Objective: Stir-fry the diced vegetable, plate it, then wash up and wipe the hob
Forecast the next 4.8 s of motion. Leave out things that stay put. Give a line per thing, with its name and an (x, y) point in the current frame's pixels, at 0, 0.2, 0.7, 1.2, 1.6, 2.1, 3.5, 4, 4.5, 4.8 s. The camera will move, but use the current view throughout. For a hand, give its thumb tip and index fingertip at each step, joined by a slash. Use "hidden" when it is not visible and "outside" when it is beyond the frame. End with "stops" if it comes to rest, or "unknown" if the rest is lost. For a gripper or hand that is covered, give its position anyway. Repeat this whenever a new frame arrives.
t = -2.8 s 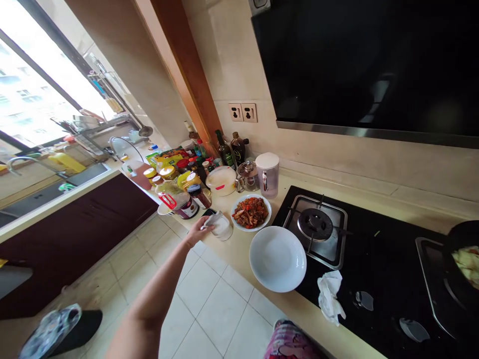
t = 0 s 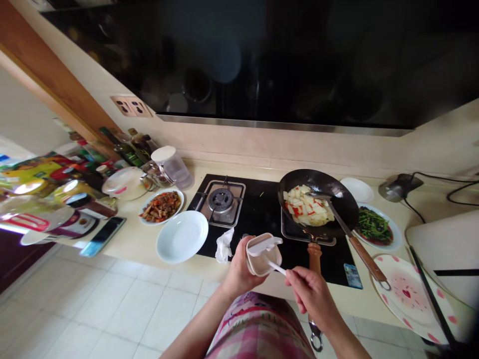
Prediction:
white seasoning container: (263, 254) (262, 254) (264, 254) (257, 252) (250, 256) (250, 260) (155, 260) (139, 247) (119, 231) (119, 231)
small white plastic spoon: (276, 267) (278, 266) (280, 265) (327, 227) (345, 224) (343, 212) (181, 244) (156, 232) (124, 217) (124, 217)
left hand: (267, 272)/(256, 239) (268, 270)/(255, 239) (270, 270)/(259, 239) (264, 266)/(250, 238) (257, 270)/(240, 243) (254, 275)/(237, 246) (140, 277)/(114, 265) unknown
right hand: (286, 269)/(287, 288) (292, 269)/(292, 288) (293, 268)/(293, 287) (346, 235)/(341, 247) (358, 224)/(356, 236) (355, 225)/(352, 229) (195, 268)/(202, 258) unknown

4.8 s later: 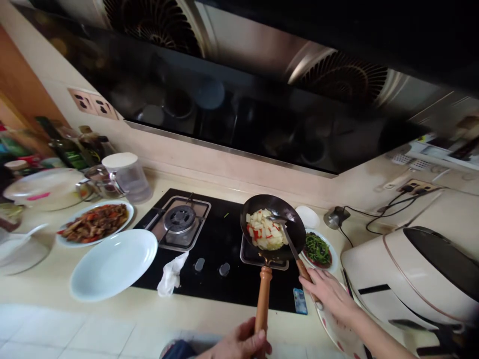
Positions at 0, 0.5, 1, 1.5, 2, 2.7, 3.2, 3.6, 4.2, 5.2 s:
metal spatula with wooden handle: (294, 253) (319, 227) (310, 239) (299, 221) (296, 230) (326, 287) (313, 235) (296, 230) (294, 217) (300, 227)
left hand: (262, 328)/(267, 331) (272, 323)/(266, 323) (268, 321)/(262, 325) (269, 321)/(262, 324) (268, 321)/(260, 325) (268, 320)/(259, 325) (269, 322)/(259, 327) (267, 321)/(259, 323) stops
right hand: (323, 284)/(301, 278) (325, 214)/(324, 218) (323, 247)/(316, 245) (308, 215)/(306, 216) (309, 229)/(305, 228) (363, 329)/(338, 316) (320, 238)/(312, 236) (306, 228)/(301, 229) (304, 204)/(304, 211) (316, 223)/(314, 225)

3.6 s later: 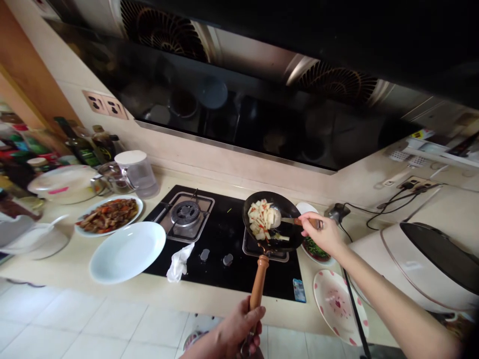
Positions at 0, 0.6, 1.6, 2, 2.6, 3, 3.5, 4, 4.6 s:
metal spatula with wooden handle: (293, 220) (291, 210) (297, 220) (309, 253) (316, 215) (299, 218) (296, 253) (294, 229) (298, 232)
right hand: (303, 220)/(299, 221) (302, 198)/(301, 204) (313, 217)/(311, 218) (342, 283)/(323, 279) (325, 211)/(322, 214) (306, 222)/(302, 221) (329, 286)/(307, 278) (306, 245)/(298, 244) (317, 238)/(311, 237)

